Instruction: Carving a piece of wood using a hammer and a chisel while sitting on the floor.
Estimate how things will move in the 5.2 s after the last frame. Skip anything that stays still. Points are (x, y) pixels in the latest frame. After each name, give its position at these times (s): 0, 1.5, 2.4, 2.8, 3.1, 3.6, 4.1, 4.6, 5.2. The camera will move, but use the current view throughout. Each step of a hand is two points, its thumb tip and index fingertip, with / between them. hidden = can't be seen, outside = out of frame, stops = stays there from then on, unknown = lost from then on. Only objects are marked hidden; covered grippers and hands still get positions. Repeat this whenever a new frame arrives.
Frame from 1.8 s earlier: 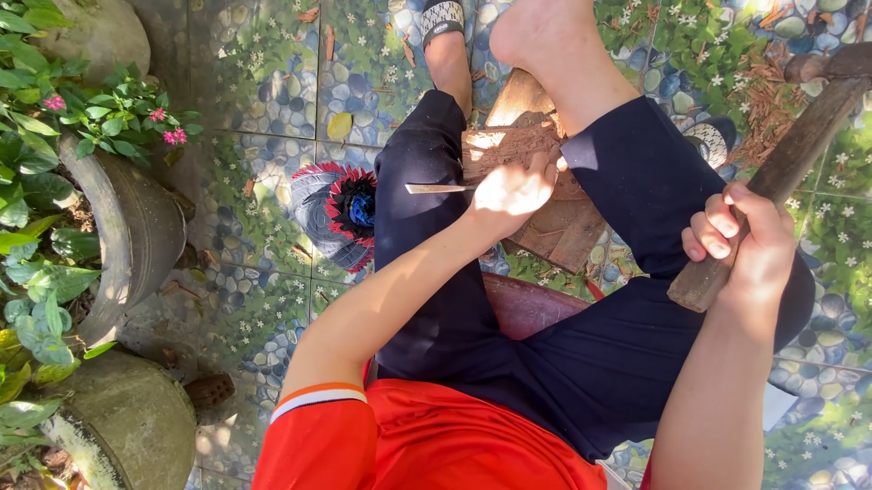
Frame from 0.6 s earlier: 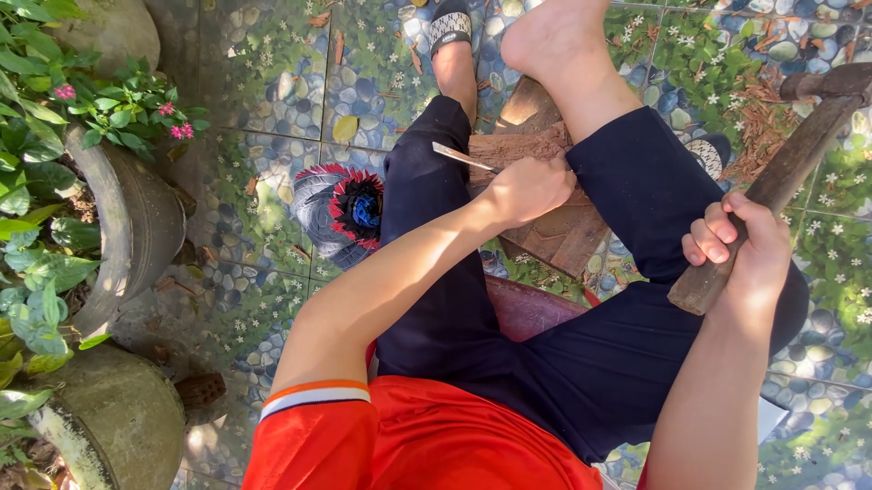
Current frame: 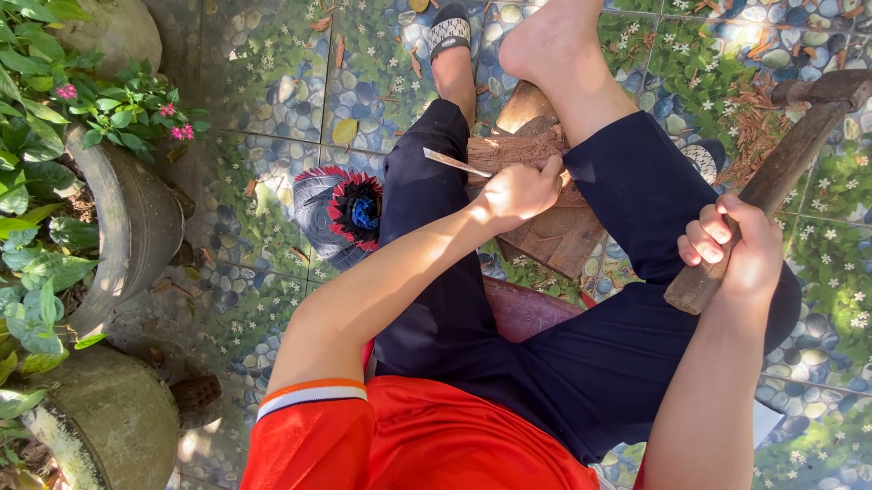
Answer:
chisel with wooden handle: (490, 176) (494, 181) (487, 181) (487, 182) (484, 180) (480, 181) (479, 223) (495, 229) (470, 182)
left hand: (547, 180)/(557, 174) (535, 187)/(540, 177) (529, 185)/(539, 174) (535, 184)/(547, 163) (538, 182)/(545, 158) (537, 186)/(539, 163) (521, 257)/(541, 250) (527, 236)/(544, 241) (516, 162)/(534, 156)

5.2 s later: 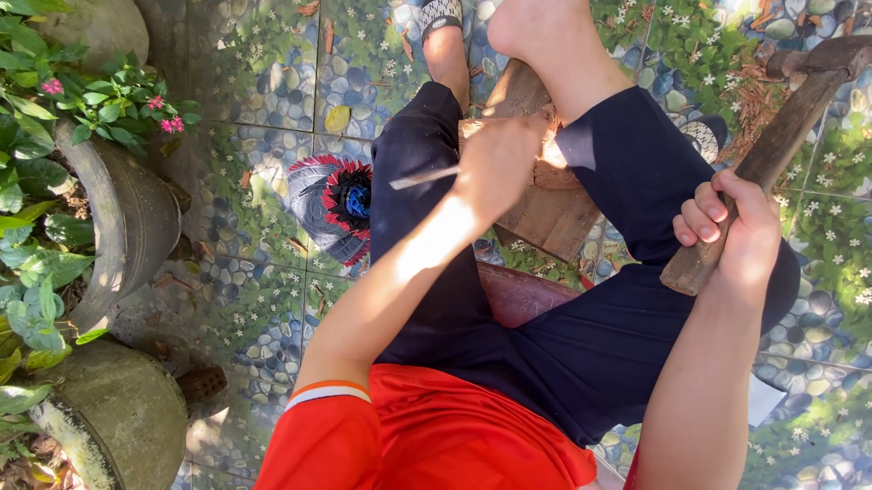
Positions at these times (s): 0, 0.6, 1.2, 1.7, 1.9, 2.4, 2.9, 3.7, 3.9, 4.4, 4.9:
claw hammer with wooden handle: (770, 154) (767, 155) (769, 155) (771, 154) (769, 156) (769, 154) (771, 155) (764, 153) (764, 156) (754, 159) (747, 170)
chisel with wooden handle: (461, 169) (459, 169) (462, 164) (469, 166) (473, 166) (471, 162) (469, 165) (455, 151) (461, 155) (472, 153) (475, 155)
left hand: (507, 147)/(525, 139) (512, 147)/(516, 146) (514, 158)/(528, 136) (519, 157)/(526, 153) (524, 158)/(526, 153) (523, 159)/(527, 155) (524, 206)/(518, 164) (511, 151)/(539, 133) (519, 151)/(536, 144) (527, 158)/(542, 153) (527, 165)/(539, 160)
right hand: (721, 175)/(725, 203) (718, 178)/(723, 204) (718, 179)/(723, 204) (718, 178)/(723, 201) (716, 179)/(724, 206) (717, 179)/(728, 206) (717, 179)/(723, 201) (715, 177)/(725, 206) (716, 183)/(729, 206) (699, 193)/(713, 218) (692, 200)/(706, 228)

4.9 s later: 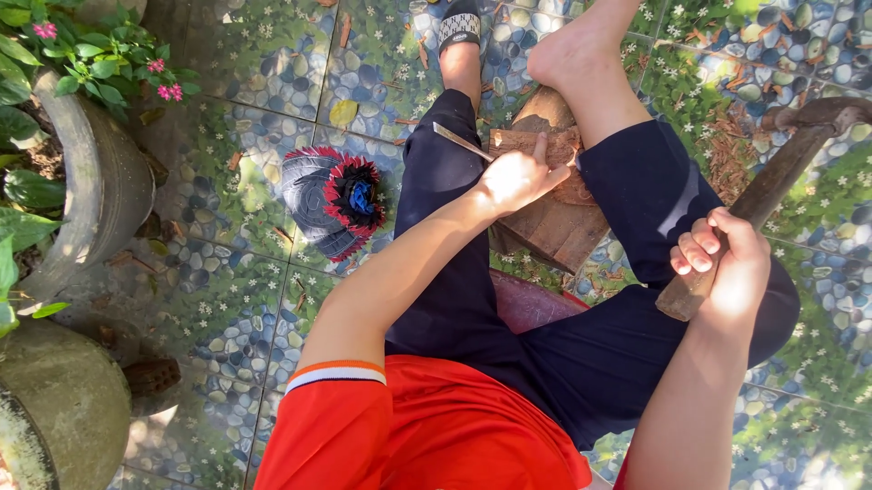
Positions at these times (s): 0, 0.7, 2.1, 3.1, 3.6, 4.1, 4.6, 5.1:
claw hammer with wooden handle: (766, 193) (751, 198) (756, 196) (750, 313) (644, 266) (644, 265) (781, 354) (667, 273)
chisel with wooden handle: (493, 159) (504, 165) (572, 157) (599, 175) stops
left hand: (542, 175)/(554, 171) (546, 177)/(555, 178) (617, 144)/(566, 163) (634, 173)/(585, 173) (619, 184)/(587, 184) (626, 174)/(580, 172) stops
right hand: (713, 217)/(724, 241) (702, 223)/(710, 238) (712, 212)/(715, 236) (633, 351)/(635, 362) (586, 317)/(597, 338) (582, 315)/(590, 332) (659, 365)/(660, 373) (588, 318)/(593, 335)

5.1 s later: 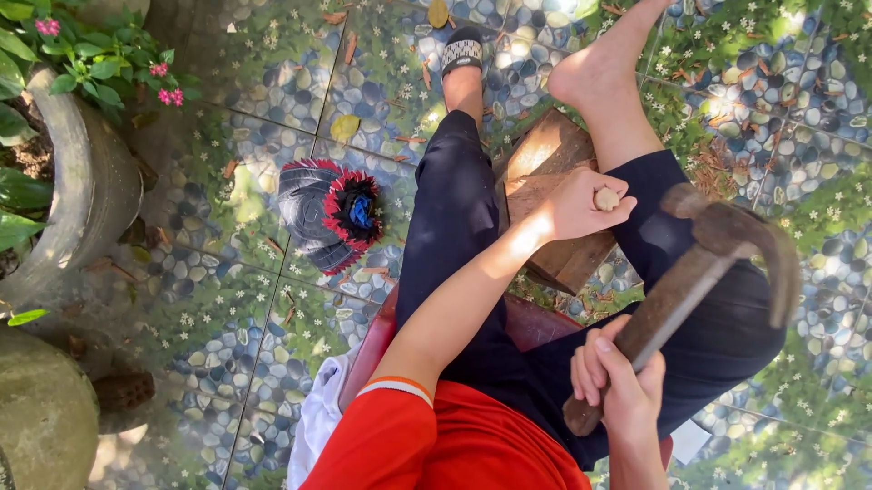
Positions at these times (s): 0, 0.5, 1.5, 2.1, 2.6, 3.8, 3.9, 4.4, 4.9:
claw hammer with wooden handle: (674, 297) (686, 308) (809, 316) (804, 302) (783, 303) (652, 293) (698, 314) (615, 278) (662, 278)
chisel with wooden handle: (604, 200) (604, 200) (543, 174) (576, 164) (594, 184) (574, 191) (580, 190) (574, 189) (556, 175)
left hand: (635, 198)/(590, 197) (634, 200)/(589, 198) (554, 98)/(550, 130) (608, 154)/(569, 174) (625, 175)/(585, 190) (601, 183)/(561, 193) (605, 182)/(564, 191) (608, 193)/(599, 204) (585, 165)/(549, 181)
right hand: (598, 339)/(602, 356) (600, 340)/(608, 357) (757, 323)/(755, 335) (743, 315)/(742, 330) (708, 325)/(706, 348) (590, 339)/(597, 356) (612, 356)/(614, 369) (572, 327)/(584, 345) (607, 330)/(614, 350)

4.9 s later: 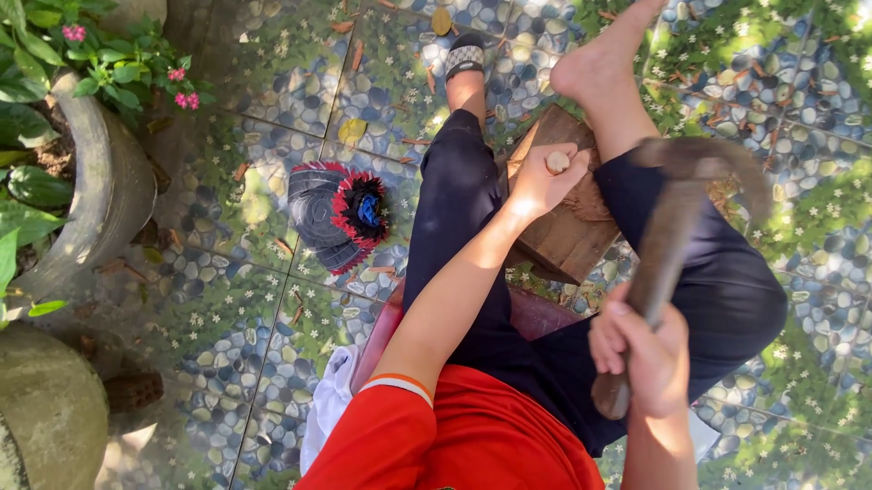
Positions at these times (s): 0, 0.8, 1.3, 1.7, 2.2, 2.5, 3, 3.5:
claw hammer with wooden handle: (661, 252) (777, 254) (778, 263) (781, 258) (626, 247) (735, 270) (685, 253) (666, 238)
chisel with wooden handle: (557, 163) (572, 131) (560, 140) (579, 166) (577, 171) (578, 160) stops
left hand: (584, 153)/(550, 169) (596, 123)/(565, 140) (595, 124)/(554, 148) (606, 153)/(567, 169) (602, 163)/(575, 179) (601, 149)/(566, 169) stops
right hand: (609, 304)/(616, 324) (747, 269)/(732, 275) (752, 274)/(738, 283) (742, 272)/(731, 281) (588, 303)/(585, 316) (637, 319)/(640, 326) (610, 302)/(611, 304) (589, 287)/(607, 315)

